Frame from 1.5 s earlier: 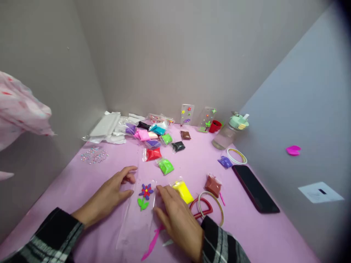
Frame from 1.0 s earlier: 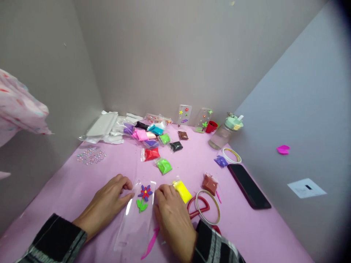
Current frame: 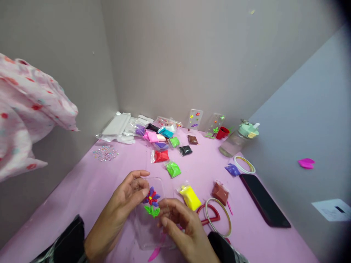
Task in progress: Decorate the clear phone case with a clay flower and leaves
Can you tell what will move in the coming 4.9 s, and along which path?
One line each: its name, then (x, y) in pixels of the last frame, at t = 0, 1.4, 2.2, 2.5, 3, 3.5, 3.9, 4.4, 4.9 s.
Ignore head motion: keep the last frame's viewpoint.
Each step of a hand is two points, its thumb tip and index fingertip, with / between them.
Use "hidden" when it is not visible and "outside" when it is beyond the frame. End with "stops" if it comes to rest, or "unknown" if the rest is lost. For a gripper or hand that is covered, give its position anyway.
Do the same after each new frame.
clear phone case with purple and red clay flower: (152, 215) (151, 217) (151, 219) (150, 220) (150, 219) (161, 215) (166, 219) (163, 225) (163, 232)
left hand: (149, 186)/(148, 174) (149, 188)/(146, 176) (148, 187)/(146, 175) (150, 189)/(144, 171) (148, 186)/(139, 168) (159, 195)/(156, 188) (166, 203)/(162, 191) (164, 201)/(161, 192) (162, 200)/(161, 193)
right hand: (160, 218)/(155, 208) (159, 221)/(155, 210) (158, 222)/(155, 210) (158, 222)/(155, 212) (159, 222)/(155, 210) (169, 215)/(164, 207) (169, 210)/(170, 214) (167, 214)/(166, 213) (173, 214)/(174, 205)

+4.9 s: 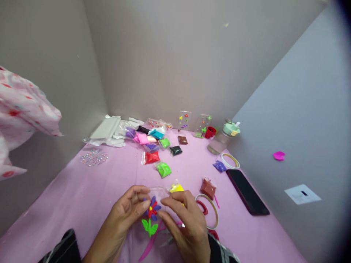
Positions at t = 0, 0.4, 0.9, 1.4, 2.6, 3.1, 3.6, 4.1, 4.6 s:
clear phone case with purple and red clay flower: (150, 228) (149, 229) (149, 230) (148, 230) (152, 234) (153, 234) (152, 238) (150, 241) (152, 244)
left hand: (150, 198)/(149, 192) (151, 199)/(149, 193) (152, 199)/(149, 193) (152, 200)/(149, 195) (153, 204)/(153, 196) (154, 205)/(155, 195) (150, 201)/(149, 188) (149, 205)/(149, 189) (146, 206)/(149, 188)
right hand: (161, 211)/(161, 202) (162, 212)/(159, 206) (161, 211)/(158, 208) (161, 212)/(158, 211) (164, 206)/(157, 199) (167, 201)/(158, 203) (165, 204)/(157, 207) (162, 211)/(155, 209) (166, 209)/(158, 210)

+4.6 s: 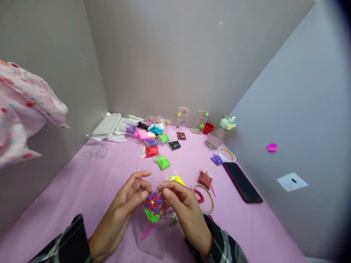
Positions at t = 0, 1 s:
left hand: (147, 188)/(149, 174) (153, 190)/(156, 191)
right hand: (164, 190)/(157, 192) (175, 183)/(172, 180)

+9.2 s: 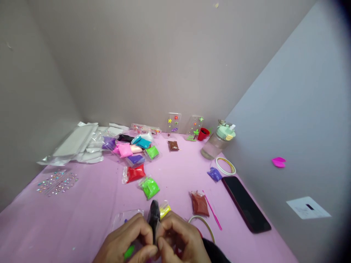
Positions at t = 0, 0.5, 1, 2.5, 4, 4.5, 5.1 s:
black clay packet: (154, 218) (154, 220) (152, 221) (159, 223) (159, 235) (160, 230) (159, 227)
right hand: (158, 247)/(160, 247) (160, 247)/(160, 247) (155, 246)/(160, 247) (158, 245)/(160, 259) (157, 242)/(155, 224) (161, 234)/(157, 216) (162, 231)/(158, 218)

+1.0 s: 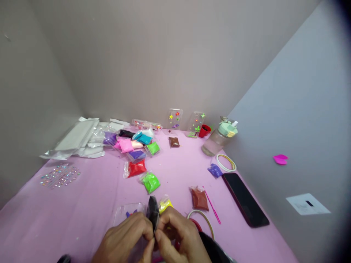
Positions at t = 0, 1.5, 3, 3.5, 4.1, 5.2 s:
black clay packet: (153, 213) (161, 215) (162, 226) (163, 221) stops
right hand: (156, 237)/(160, 239) (159, 236)/(160, 249) (158, 234)/(155, 217) (161, 226)/(158, 209) (162, 224)/(158, 212) (161, 226)/(160, 215)

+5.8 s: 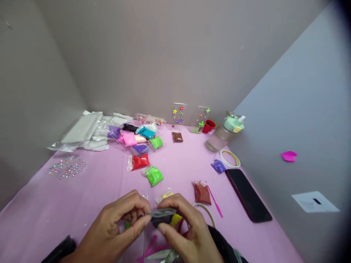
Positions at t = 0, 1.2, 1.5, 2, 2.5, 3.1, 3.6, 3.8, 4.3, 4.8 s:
black clay packet: (163, 216) (158, 215) (194, 161) (187, 150) stops
small piece of black clay: hidden hidden hidden (149, 215) (135, 220) (138, 225) (142, 229) (143, 231) (140, 234) (142, 234)
left hand: (150, 215)/(150, 223) (150, 215)/(149, 216) (144, 203)/(139, 216) (149, 213)/(148, 219) (127, 222)/(130, 227) (134, 224)/(133, 245) (137, 226)/(139, 212) (136, 234)/(140, 225) (134, 238)/(142, 237) (133, 237)/(142, 239)
right hand: (162, 224)/(160, 216) (172, 208)/(167, 214) (201, 175)/(197, 166) (153, 231)/(155, 217) (152, 229)/(148, 230) (138, 244)/(136, 234) (139, 241)/(136, 234) (143, 231)/(140, 233) (136, 236)/(138, 239) (138, 238)/(145, 239)

